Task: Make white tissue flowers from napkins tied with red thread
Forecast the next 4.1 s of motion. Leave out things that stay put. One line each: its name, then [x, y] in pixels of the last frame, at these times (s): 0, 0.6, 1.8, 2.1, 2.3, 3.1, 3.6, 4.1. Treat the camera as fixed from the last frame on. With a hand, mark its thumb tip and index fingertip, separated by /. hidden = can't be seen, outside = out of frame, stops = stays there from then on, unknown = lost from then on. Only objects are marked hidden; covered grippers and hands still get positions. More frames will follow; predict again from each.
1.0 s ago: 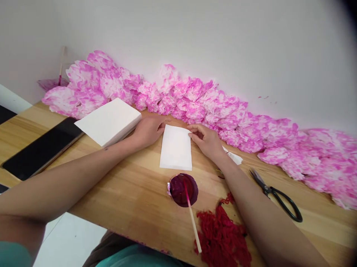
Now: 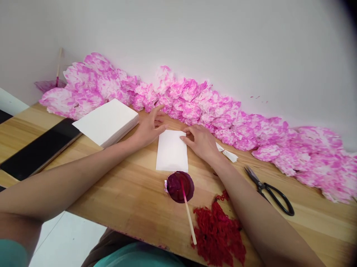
white napkin sheet: [172, 151] [178, 138] [172, 138] [178, 137] [177, 140] [179, 142] [183, 138] [188, 132]
left hand: [168, 126]/[166, 106] [175, 129]/[177, 130] [174, 124]/[167, 139] [177, 128]/[173, 137] [178, 135]/[174, 138] [176, 138]/[173, 141] [176, 133]/[173, 137] [164, 129]/[169, 117]
right hand: [182, 137]/[183, 134] [191, 128]/[196, 114] [176, 140]/[172, 134] [179, 138]/[176, 135] [179, 136]/[175, 140] [178, 140]/[175, 142] [184, 137]/[180, 139] [189, 133]/[187, 132]

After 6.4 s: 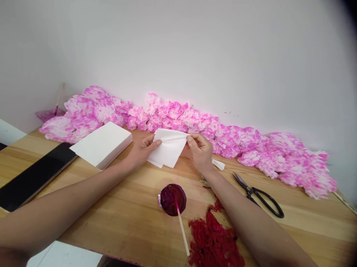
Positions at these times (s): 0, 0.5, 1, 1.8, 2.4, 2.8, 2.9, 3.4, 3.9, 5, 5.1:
tied white tissue flower: [218, 164] [218, 164] [209, 161] [204, 156] [200, 152] [204, 157] [204, 157] [204, 160] [205, 159] [207, 160] [208, 162]
right hand: [187, 137]/[185, 139] [225, 121]/[215, 119] [215, 165]/[211, 163] [218, 155]/[211, 151] [210, 160]/[209, 156] [211, 162]/[207, 160] [211, 163]/[206, 161] [204, 164]/[200, 162] [205, 166]/[200, 165] [214, 159]/[209, 162] [212, 161]/[207, 163]

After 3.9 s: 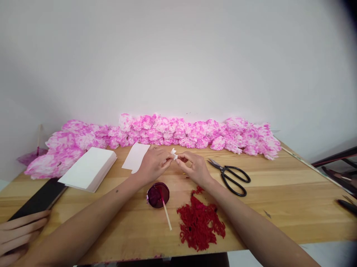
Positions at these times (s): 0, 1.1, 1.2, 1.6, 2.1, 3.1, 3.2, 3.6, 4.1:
tied white tissue flower: [174, 154] [174, 155] [176, 155] [176, 157] [173, 158] [171, 147] [171, 146] [170, 145] [166, 146]
left hand: [171, 157]/[173, 159] [170, 152]/[168, 155] [173, 155]/[169, 156] [169, 152]/[168, 155] [173, 154]/[170, 155] [170, 150]/[166, 151] [168, 148]/[164, 152] [165, 143]/[164, 153] [163, 140]/[160, 152]
right hand: [177, 160]/[175, 160] [183, 152]/[182, 156] [182, 154]/[180, 157] [180, 155]/[179, 158] [179, 157]/[177, 160] [176, 144]/[172, 145] [175, 145]/[171, 145] [176, 144]/[173, 146] [171, 141]/[169, 144]

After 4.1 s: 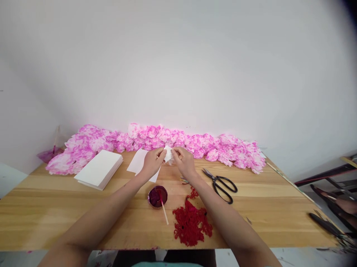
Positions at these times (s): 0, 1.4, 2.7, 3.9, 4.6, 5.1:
tied white tissue flower: [168, 154] [168, 155] [168, 149] [168, 147] [173, 141] [183, 134]
right hand: [173, 150]/[171, 152] [170, 148]/[169, 152] [173, 145]/[172, 149] [174, 142]/[175, 149] [178, 135]/[177, 140] [191, 130]/[187, 132]

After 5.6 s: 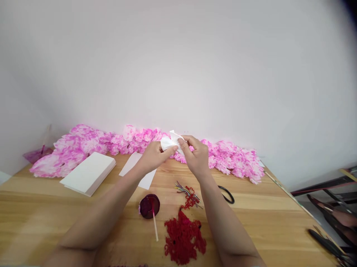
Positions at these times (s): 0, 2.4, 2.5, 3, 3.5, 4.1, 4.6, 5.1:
tied white tissue flower: [172, 142] [171, 134] [171, 134] [175, 138] [177, 139] [175, 139] stops
left hand: [177, 147]/[164, 159] [166, 133]/[173, 147] [167, 133]/[174, 148] [169, 135]/[177, 147] [175, 143]/[175, 143] [174, 143]/[172, 143] stops
right hand: [182, 140]/[177, 140] [190, 178]/[194, 186] [182, 156]/[184, 158] [178, 142]/[177, 144] [178, 141]/[176, 145] [177, 144]/[172, 143] stops

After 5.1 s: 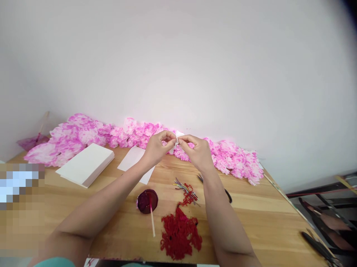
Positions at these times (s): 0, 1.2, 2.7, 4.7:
left hand: [175, 140]/[175, 142] [176, 141]/[176, 142] [174, 138]/[172, 138] [133, 167]/[136, 162]

